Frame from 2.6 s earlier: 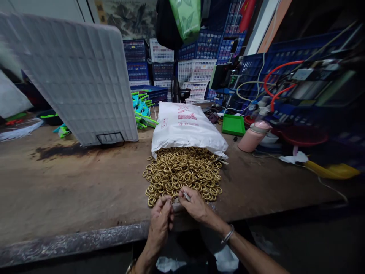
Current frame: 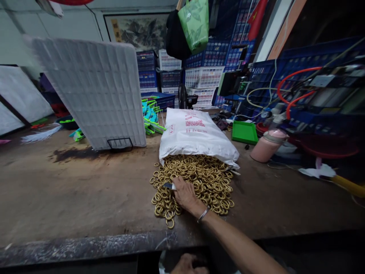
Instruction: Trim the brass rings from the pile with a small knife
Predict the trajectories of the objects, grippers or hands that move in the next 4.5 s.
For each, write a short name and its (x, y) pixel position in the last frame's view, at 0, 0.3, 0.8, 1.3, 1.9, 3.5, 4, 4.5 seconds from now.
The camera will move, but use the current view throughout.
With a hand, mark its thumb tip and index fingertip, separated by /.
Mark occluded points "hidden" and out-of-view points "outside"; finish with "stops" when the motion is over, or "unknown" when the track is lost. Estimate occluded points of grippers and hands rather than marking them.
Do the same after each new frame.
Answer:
small knife: (170, 186) (187, 188) (197, 204) (194, 211) (186, 220) (150, 168) (154, 171) hidden
brass ring: hidden hidden (187, 215) (186, 218) (183, 219) (139, 222) hidden hidden
brass ring: hidden hidden hidden hidden hidden hidden (151, 179) (175, 229)
left hand: outside/(210, 270) (190, 238)/(193, 238) (185, 219)/(189, 220) (187, 220)/(188, 228) (185, 217)/(184, 223) (141, 206)/(143, 214) (143, 204)/(146, 204) (174, 233)/(176, 222)
right hand: (177, 188)/(174, 185) (184, 190)/(184, 193) (189, 211)/(190, 215) (187, 212)/(188, 220) (194, 225)/(188, 221) (156, 167)/(155, 165) (155, 175)/(154, 175) unknown

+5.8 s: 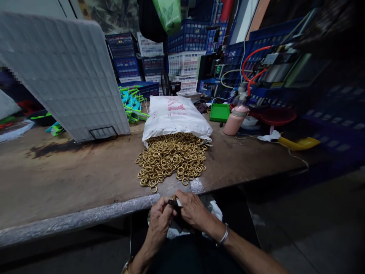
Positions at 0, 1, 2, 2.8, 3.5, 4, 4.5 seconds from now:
small knife: (175, 202) (183, 170) (185, 187) (177, 193) (178, 175) (186, 177) (182, 182)
brass ring: hidden hidden (178, 191) (173, 190) (167, 206) hidden hidden
brass ring: hidden hidden hidden hidden hidden (177, 176) (174, 188)
left hand: (174, 201)/(173, 209) (169, 183)/(170, 189) (176, 189)/(177, 198) (175, 188)/(172, 195) (170, 189)/(173, 191) (168, 181)/(169, 180) (174, 184)/(173, 191)
right hand: (182, 207)/(176, 203) (187, 173)/(182, 171) (179, 184)/(179, 191) (184, 198)/(176, 195) (184, 177)/(181, 175) (180, 175)/(179, 180) (175, 182)/(176, 189)

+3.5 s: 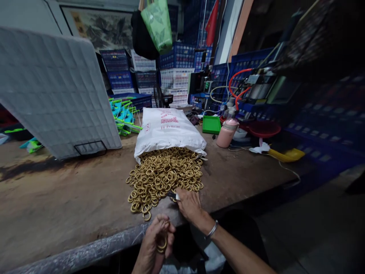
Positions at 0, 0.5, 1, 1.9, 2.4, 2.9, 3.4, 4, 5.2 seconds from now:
small knife: (173, 196) (183, 199) (178, 206) (172, 216) (176, 195) (181, 187) (179, 191) (177, 192) (170, 197)
brass ring: hidden (173, 199) (170, 215) (166, 216) (162, 234) hidden hidden hidden hidden
brass ring: hidden hidden hidden hidden hidden (175, 198) (168, 198) (168, 199) (160, 204)
left hand: (166, 219)/(169, 220) (163, 207)/(164, 204) (170, 211)/(169, 218) (169, 216)/(166, 226) (163, 218)/(167, 223) (163, 205)/(163, 208) (167, 195)/(169, 200) (168, 198)/(167, 205) (157, 202)/(160, 207)
right hand: (181, 198)/(177, 196) (177, 197)/(175, 203) (170, 207)/(172, 215) (182, 220)/(175, 216) (180, 198)/(178, 195) (176, 189)/(176, 193) (169, 193)/(171, 198) (172, 191)/(171, 199) (162, 202)/(162, 211)

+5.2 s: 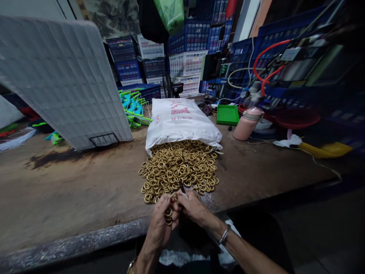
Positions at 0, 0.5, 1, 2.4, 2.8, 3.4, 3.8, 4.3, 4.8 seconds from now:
small knife: (184, 191) (184, 196) (183, 195) (185, 197) (199, 194) (200, 196) (191, 199) (189, 199) (184, 209)
brass ring: (174, 198) (174, 204) (174, 206) (177, 223) (171, 224) (174, 220) hidden hidden hidden
brass ring: hidden hidden hidden hidden (195, 198) (191, 199) (181, 205) (181, 206) (179, 209)
left hand: (171, 196)/(173, 201) (172, 200)/(171, 200) (173, 202)/(173, 202) (177, 214)/(176, 218) (174, 211)/(176, 214) (178, 206)/(177, 208) (181, 204)/(182, 212) (180, 207)/(182, 218) (183, 208)/(181, 216)
right hand: (175, 195)/(175, 205) (176, 195)/(178, 202) (175, 196)/(178, 204) (194, 204)/(187, 201) (199, 198)/(198, 195) (194, 195)/(195, 197) (183, 200)/(186, 205) (183, 198)/(185, 206) (194, 216)/(185, 210)

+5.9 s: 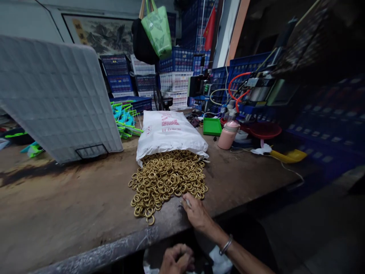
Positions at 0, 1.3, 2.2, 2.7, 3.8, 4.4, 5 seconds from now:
small knife: (188, 202) (179, 215) (178, 196) (170, 181) (175, 196) (172, 203) (168, 198)
brass ring: (182, 203) (169, 221) (168, 223) (160, 228) hidden hidden hidden
brass ring: hidden hidden hidden hidden (167, 200) (166, 200) (162, 209)
right hand: (185, 203)/(183, 205) (171, 215)/(175, 221) (185, 199)/(179, 196) (176, 182)/(172, 180) (167, 195)/(172, 204) (176, 204)/(171, 207) (176, 199)/(171, 198)

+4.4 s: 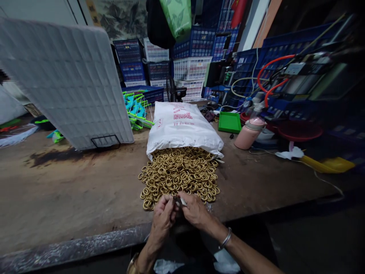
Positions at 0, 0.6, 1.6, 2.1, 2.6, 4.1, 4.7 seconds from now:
small knife: (180, 201) (176, 195) (178, 188) (179, 196) (182, 193) (179, 183) (180, 185)
brass ring: (175, 199) (171, 208) hidden hidden hidden hidden hidden
brass ring: hidden hidden (170, 194) (170, 200) (171, 202) (159, 218) hidden
left hand: (174, 197)/(174, 203) (170, 206)/(170, 215) (166, 198)/(166, 195) (172, 204)/(174, 206) (168, 201)/(171, 210) (163, 203)/(164, 206) (171, 194)/(172, 196)
right hand: (184, 203)/(180, 205) (184, 197)/(179, 195) (171, 190)/(172, 193) (171, 197)/(176, 204) (176, 194)/(175, 202) (180, 185)/(177, 184) (172, 189)/(174, 189)

